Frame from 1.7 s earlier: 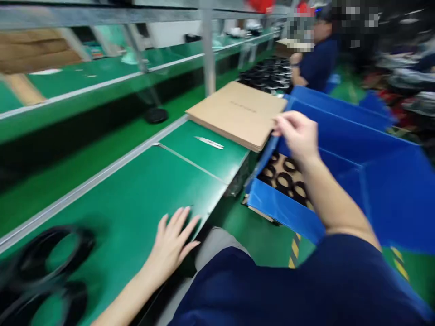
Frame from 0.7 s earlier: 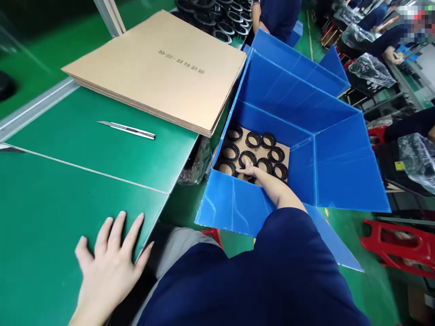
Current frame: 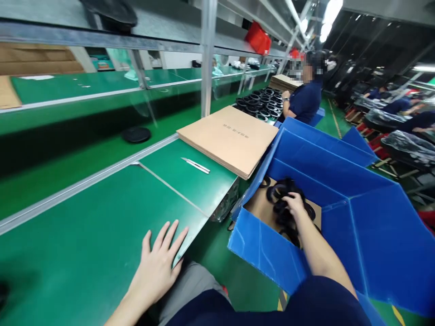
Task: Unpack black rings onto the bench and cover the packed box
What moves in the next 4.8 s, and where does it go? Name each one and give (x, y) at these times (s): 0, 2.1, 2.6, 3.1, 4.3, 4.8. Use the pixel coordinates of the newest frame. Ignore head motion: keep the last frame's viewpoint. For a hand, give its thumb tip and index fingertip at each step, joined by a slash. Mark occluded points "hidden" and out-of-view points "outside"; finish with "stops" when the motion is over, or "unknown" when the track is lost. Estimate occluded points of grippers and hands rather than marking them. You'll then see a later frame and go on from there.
bunch of black rings: (284, 201) (109, 228) stops
bunch of black rings: hidden (301, 226) (283, 208) (240, 163) (178, 170) (187, 172)
round black louvered vent: (137, 135) (137, 135) (137, 135) (137, 135) (137, 135) (132, 144)
right hand: (284, 192)/(289, 192) (293, 231)/(298, 230) unknown

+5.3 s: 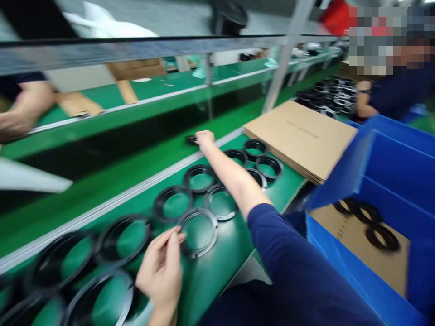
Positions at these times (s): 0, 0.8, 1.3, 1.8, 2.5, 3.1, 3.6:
round black louvered vent: (194, 139) (189, 208) (182, 207) (195, 210) (195, 209) (202, 211) (215, 205)
left hand: (175, 237)/(175, 232) (71, 294)/(127, 227) (81, 295)/(150, 235) (119, 259)/(172, 227) (124, 248)/(171, 225) (142, 256)/(189, 222) (198, 283)/(202, 268)
right hand: (189, 127)/(192, 131) (180, 245)/(185, 224) (181, 258)/(174, 242) (194, 246)/(178, 234) (203, 248)/(179, 225) (186, 288)/(175, 236) (201, 265)/(191, 222)

